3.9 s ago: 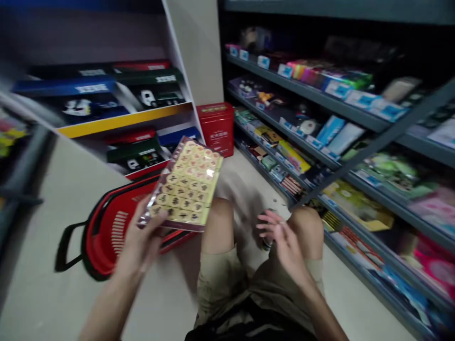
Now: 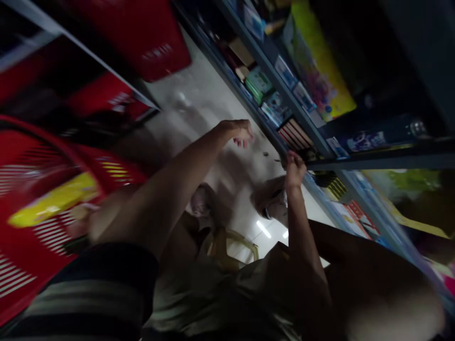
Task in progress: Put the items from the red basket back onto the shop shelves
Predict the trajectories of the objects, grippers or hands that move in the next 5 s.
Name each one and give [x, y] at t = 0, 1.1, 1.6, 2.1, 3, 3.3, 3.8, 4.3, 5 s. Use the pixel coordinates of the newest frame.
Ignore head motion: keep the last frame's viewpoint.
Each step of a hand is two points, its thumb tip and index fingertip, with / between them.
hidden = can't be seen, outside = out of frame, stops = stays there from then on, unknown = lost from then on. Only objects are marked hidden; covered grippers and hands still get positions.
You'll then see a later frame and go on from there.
red pencil pack: hidden hidden hidden hidden [284, 97] [320, 72] [306, 72] [306, 53] [302, 60]
right hand: [288, 153]/[287, 151] [226, 236]/[226, 227] [217, 238]/[217, 231] [227, 306]/[208, 259] [312, 181]/[282, 166] [277, 170]/[268, 156] [292, 149]/[283, 128] [293, 154]/[282, 125] [291, 155]/[277, 135]

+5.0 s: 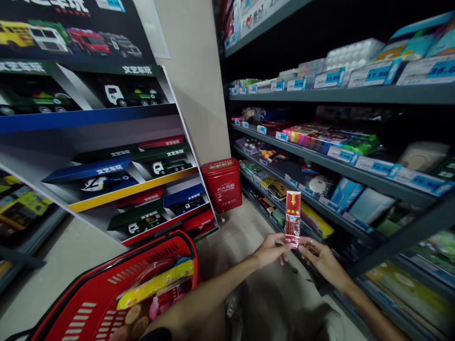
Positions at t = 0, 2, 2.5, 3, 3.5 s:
red pencil pack: [293, 219] [292, 211] [295, 212] [293, 247] [299, 217]
right hand: [299, 248]/[295, 242] [288, 232]/[289, 235] [292, 239]/[292, 241] [286, 263]/[289, 275] [292, 247]/[294, 246]

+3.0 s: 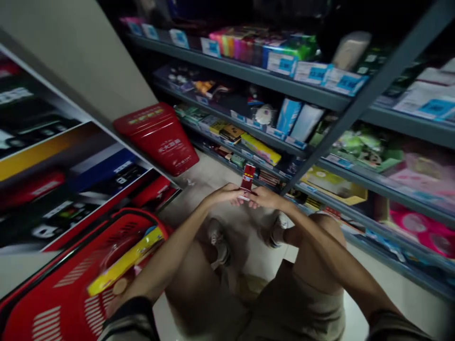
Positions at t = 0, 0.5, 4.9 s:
red pencil pack: [247, 181] [247, 153] hidden
left hand: [249, 193]/[246, 197] [247, 182]/[248, 181] unknown
right hand: [244, 195]/[247, 202] [245, 181]/[248, 180] unknown

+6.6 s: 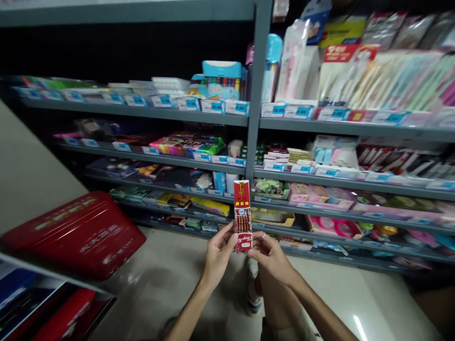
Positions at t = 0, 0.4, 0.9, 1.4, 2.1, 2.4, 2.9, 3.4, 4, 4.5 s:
red pencil pack: [242, 216] [283, 195] [301, 151] [286, 151] stops
left hand: [238, 233]/[237, 220] [280, 209]/[277, 198] [312, 168]/[300, 159] [283, 154]/[277, 152] [275, 155]/[271, 149] [286, 166]/[284, 160] [297, 172]/[280, 154] [303, 180]/[291, 158] [273, 160]/[262, 153] [276, 159]/[266, 147]
right hand: [249, 252]/[247, 240] [288, 228]/[292, 202] [305, 169]/[304, 157] [288, 153]/[287, 149] [284, 152]/[286, 150] [297, 147]/[295, 143] [294, 152]/[286, 150] [291, 157]/[286, 151] [293, 161]/[286, 154] [293, 159]/[287, 150]

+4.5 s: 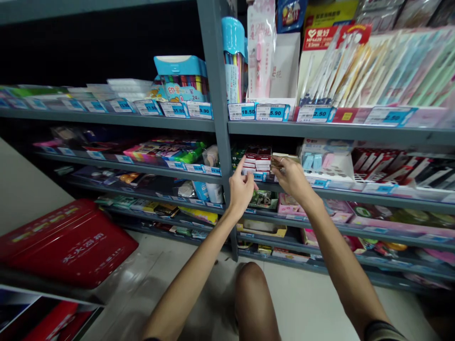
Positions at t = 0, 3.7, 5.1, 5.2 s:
red pencil pack: hidden outside [258, 170] [260, 161]
left hand: [252, 170]/[243, 156] outside [259, 202]/[254, 183] [259, 182]/[254, 166]
right hand: [274, 168]/[268, 158] [213, 311]/[216, 302] [260, 196]/[268, 184] [260, 178]/[266, 166]

